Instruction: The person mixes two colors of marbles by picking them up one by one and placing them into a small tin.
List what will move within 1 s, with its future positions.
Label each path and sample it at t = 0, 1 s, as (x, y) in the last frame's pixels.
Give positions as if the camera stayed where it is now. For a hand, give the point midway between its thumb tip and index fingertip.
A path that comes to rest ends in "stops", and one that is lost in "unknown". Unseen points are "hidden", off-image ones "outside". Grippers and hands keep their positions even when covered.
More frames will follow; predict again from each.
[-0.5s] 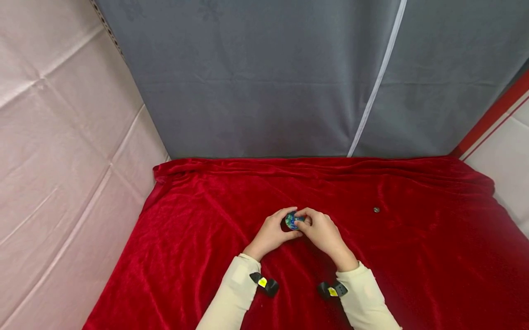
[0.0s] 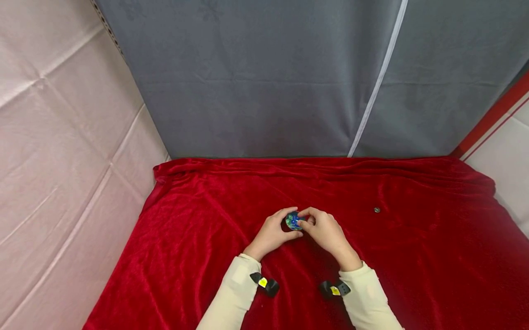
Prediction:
right hand: (299, 221) (353, 201)

